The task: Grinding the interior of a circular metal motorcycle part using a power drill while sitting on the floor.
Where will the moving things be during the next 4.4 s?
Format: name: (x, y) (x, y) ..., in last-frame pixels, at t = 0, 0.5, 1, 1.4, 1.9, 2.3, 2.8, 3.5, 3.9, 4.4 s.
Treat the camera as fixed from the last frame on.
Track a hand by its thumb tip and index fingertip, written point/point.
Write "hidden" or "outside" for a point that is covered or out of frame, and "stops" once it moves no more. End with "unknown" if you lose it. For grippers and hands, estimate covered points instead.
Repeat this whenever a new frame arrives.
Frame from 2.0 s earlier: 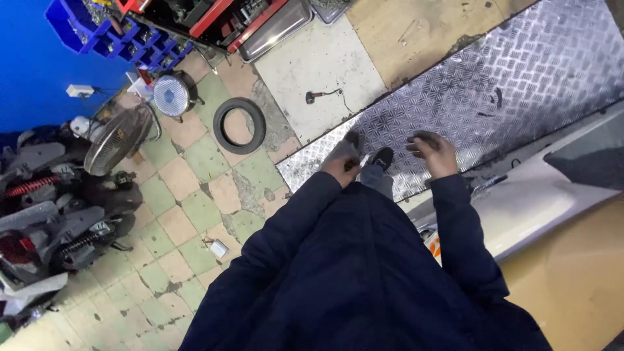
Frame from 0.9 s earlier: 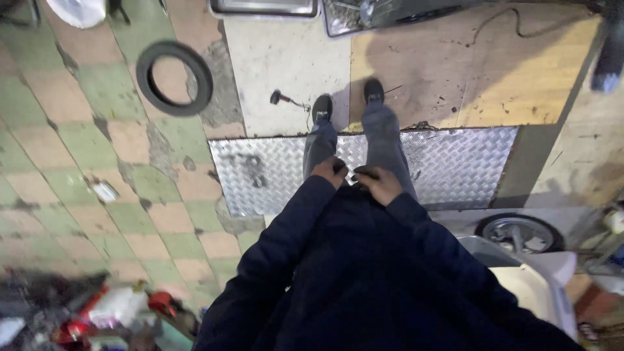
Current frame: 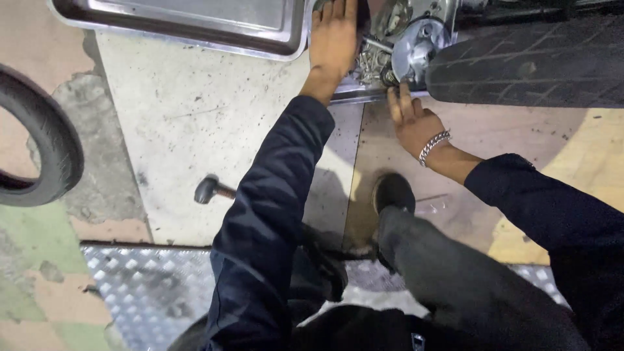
round silver metal brake plate: (419, 51) (386, 28) (331, 59) (301, 49) (314, 44) (364, 164) (284, 294) stops
reddish-brown sandpaper piece: hidden (309, 23) (269, 76) (250, 11) outside outside hidden hidden hidden hidden
left hand: (346, 24)/outside (311, 37)/(304, 35) (274, 83)/(276, 86) (249, 27)/(236, 4) (292, 63)/(280, 38) (349, 167)/(344, 155) (349, 233)/(345, 218) (378, 326)/(379, 316) (380, 343)/(380, 334) (371, 330)/(370, 324)
right hand: (403, 114)/(394, 87) (377, 61)/(380, 57) (325, 74)/(328, 60) (327, 67)/(326, 41) (338, 75)/(358, 46) (399, 177)/(416, 148) (421, 255)/(431, 220) unknown

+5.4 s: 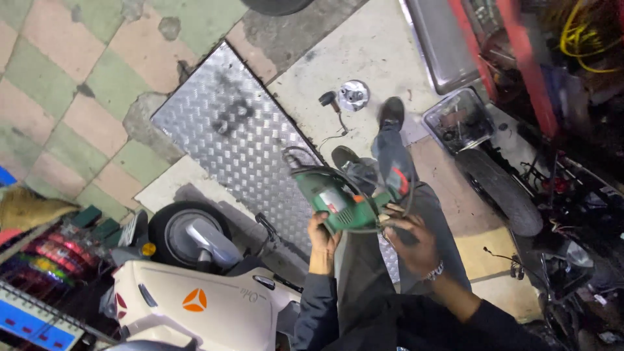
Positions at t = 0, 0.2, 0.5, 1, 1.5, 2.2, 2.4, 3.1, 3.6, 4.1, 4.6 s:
green corded power drill: (336, 200) (297, 194) (285, 205) (363, 199) (395, 153) (362, 188) (365, 180) (414, 157) (401, 200) (424, 192) (395, 218)
metal grinding bit: hidden (232, 160) (248, 161) (277, 163) (310, 113) hidden hidden hidden (331, 178) hidden hidden
left hand: (325, 215)/(325, 195) (287, 214)/(287, 193) (295, 217)/(278, 200) (239, 197)/(243, 199) (248, 154)/(250, 151) (307, 250)/(293, 216) (323, 276)/(321, 258) (315, 224)/(305, 188) (355, 200)/(363, 192) (313, 217)/(306, 214) (347, 189)/(348, 186)
right hand: (380, 229)/(383, 217) (350, 231)/(355, 226) (311, 236)/(299, 191) (377, 235)/(375, 198) (405, 191)/(408, 166) (339, 240)/(338, 208) (344, 229)/(344, 210) (390, 202)/(390, 169) (428, 239)/(424, 215) (411, 212)/(416, 207) (383, 237)/(391, 231)

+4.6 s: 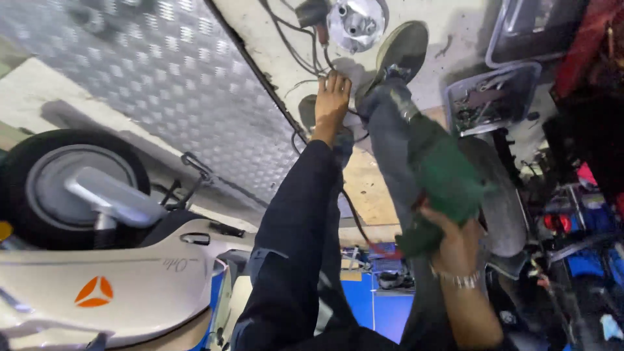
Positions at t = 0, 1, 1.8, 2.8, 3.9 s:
round silver metal brake plate: (355, 21) (350, 78) hidden hidden hidden
green corded power drill: (444, 175) (416, 181) (564, 144) (414, 5) hidden
left hand: (344, 91)/(345, 86) (345, 101)/(345, 113) unknown
right hand: (415, 214)/(432, 200) (402, 206)/(407, 196) (527, 203)/(517, 188) (332, 107)/(313, 55) unknown

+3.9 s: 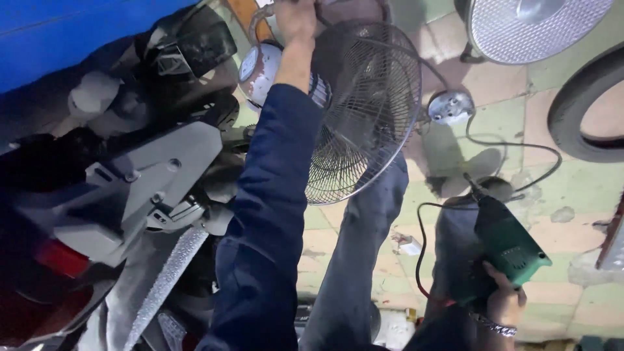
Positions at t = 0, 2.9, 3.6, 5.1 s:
round silver metal brake plate: (450, 107) (440, 145) (497, 163) (497, 163)
green corded power drill: (507, 244) (481, 300) (462, 245) (422, 188)
metal grinding bit: (468, 179) (471, 231) hidden hidden
left hand: outside (422, 128)/(423, 123) (451, 171)/(448, 162) (448, 175)/(426, 172)
right hand: (494, 268)/(498, 268) (463, 331)/(466, 320) (441, 277)/(468, 267) (408, 209)/(439, 193)

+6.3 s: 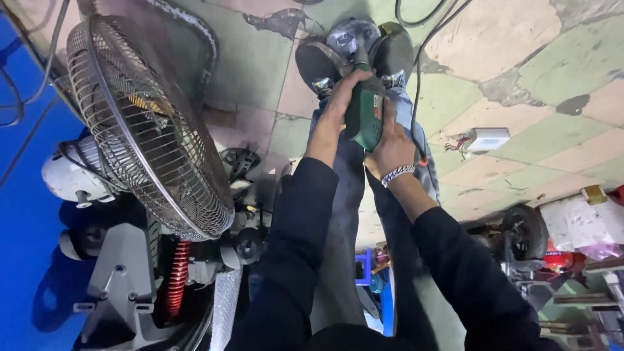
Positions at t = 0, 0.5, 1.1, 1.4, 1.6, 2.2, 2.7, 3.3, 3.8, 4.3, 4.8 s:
green corded power drill: (367, 111) (358, 114) hidden hidden hidden hidden hidden (404, 137) (424, 122) (432, 120) (510, 66)
metal grinding bit: (360, 42) (349, 52) hidden hidden hidden hidden hidden outside outside outside hidden
left hand: (373, 72)/(368, 77) (343, 57)/(355, 64) unknown

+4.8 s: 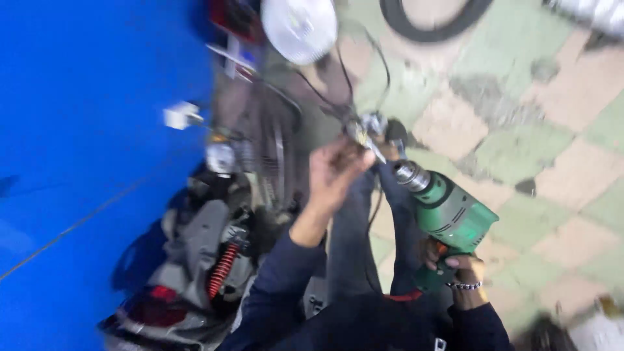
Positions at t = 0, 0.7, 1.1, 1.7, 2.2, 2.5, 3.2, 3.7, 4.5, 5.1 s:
green corded power drill: (452, 214) (608, 293) (541, 243) (581, 308) (549, 258) (548, 264) (486, 268) (490, 349) (410, 313) (423, 341)
metal grinding bit: (363, 137) (416, 131) (397, 67) (365, 130) (373, 92) (373, 93) (346, 123) (296, 200) (295, 182) (334, 262)
right hand: (449, 257)/(439, 248) (510, 274)/(475, 255) (488, 235)/(454, 227) (507, 283)/(455, 250) (481, 248)/(436, 207) (477, 254)/(433, 209) (475, 252)/(444, 250) outside/(415, 293) (421, 291)/(398, 284) (432, 313)/(400, 315)

